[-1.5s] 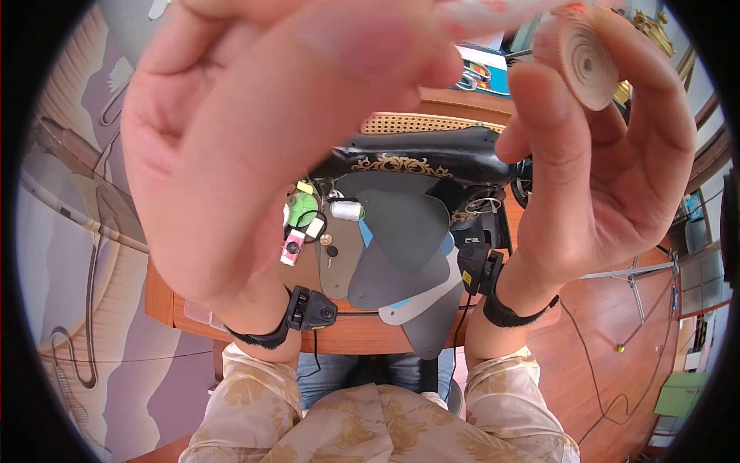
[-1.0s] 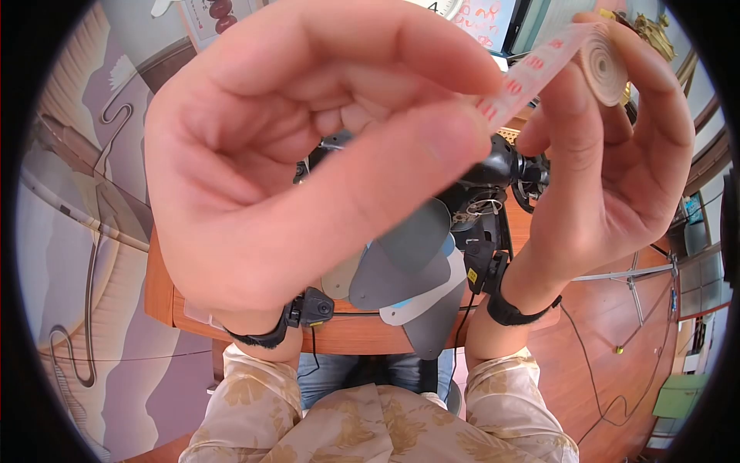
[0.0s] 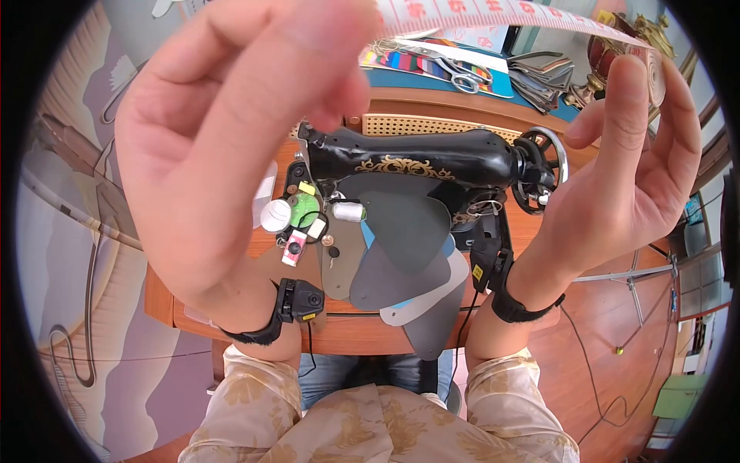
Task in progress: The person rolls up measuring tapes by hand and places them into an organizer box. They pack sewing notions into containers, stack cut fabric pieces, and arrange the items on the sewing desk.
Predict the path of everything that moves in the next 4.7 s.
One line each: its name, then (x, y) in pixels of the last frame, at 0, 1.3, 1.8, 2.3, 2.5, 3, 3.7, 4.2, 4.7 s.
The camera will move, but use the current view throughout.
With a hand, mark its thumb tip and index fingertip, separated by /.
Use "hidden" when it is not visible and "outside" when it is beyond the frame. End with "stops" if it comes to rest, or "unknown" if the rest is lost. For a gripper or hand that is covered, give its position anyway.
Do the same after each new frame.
white and red measuring tape: (642, 64) (665, 82) (478, 103) (492, 101) (484, 81) (490, 77) (497, 79) (487, 67) (485, 58)
left hand: (294, 28)/(334, 63) (184, 64)/(217, 77) (353, 40)/(368, 10) (419, 69)/(437, 20) (417, 67)/(417, 8) (355, 53)/(381, 23) (377, 59)/(394, 23) (328, 61)/(331, 14) (357, 53)/(361, 9)
right hand: (621, 69)/(649, 60) (651, 86)/(667, 86) (464, 108)/(484, 37) unknown

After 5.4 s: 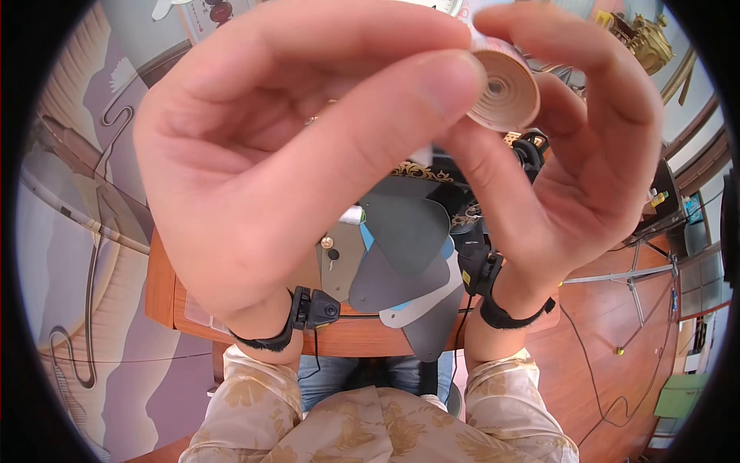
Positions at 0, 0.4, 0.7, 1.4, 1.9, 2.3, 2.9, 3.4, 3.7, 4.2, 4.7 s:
white and red measuring tape: (501, 86) (503, 82) (491, 70) (474, 50) (497, 73) (488, 70) (497, 45) (483, 47) (473, 45) (440, 42) (382, 350)
left hand: (359, 76)/(355, 20) (370, 68)/(368, 9) (331, 59)/(332, 19) (381, 76)/(374, 13) (405, 97)/(398, 12) (397, 111)/(408, 28) (411, 82)/(402, 23) (423, 78)/(427, 36) (416, 76)/(419, 36) (407, 63)/(407, 25) (413, 204)/(419, 151)

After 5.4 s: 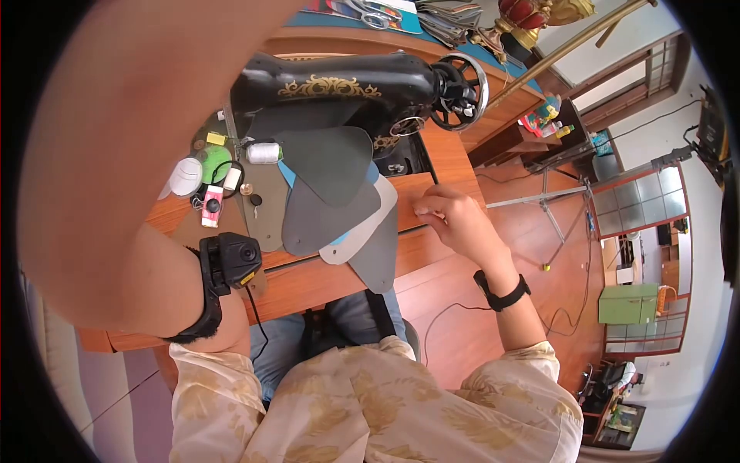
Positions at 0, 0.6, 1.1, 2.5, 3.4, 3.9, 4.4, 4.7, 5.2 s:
white and red measuring tape: (421, 211) hidden hidden (156, 261) stops
pink and white block with pins: (212, 206) (212, 206) (212, 206) (212, 206) (144, 227) outside hidden hidden hidden
round white needle case: (185, 176) (185, 176) (185, 176) (126, 221) (244, 191) stops
left hand: (533, 269)/(546, 209) (506, 349)/(532, 293) (391, 359)/(381, 285) outside/(414, 436) unknown
right hand: (429, 215)/(423, 208) (424, 214)/(418, 208) (336, 206)/(318, 197) (157, 222)/(143, 211) (261, 193)/(263, 181) (311, 49)/(302, 29) outside outside (142, 129)/(132, 123)

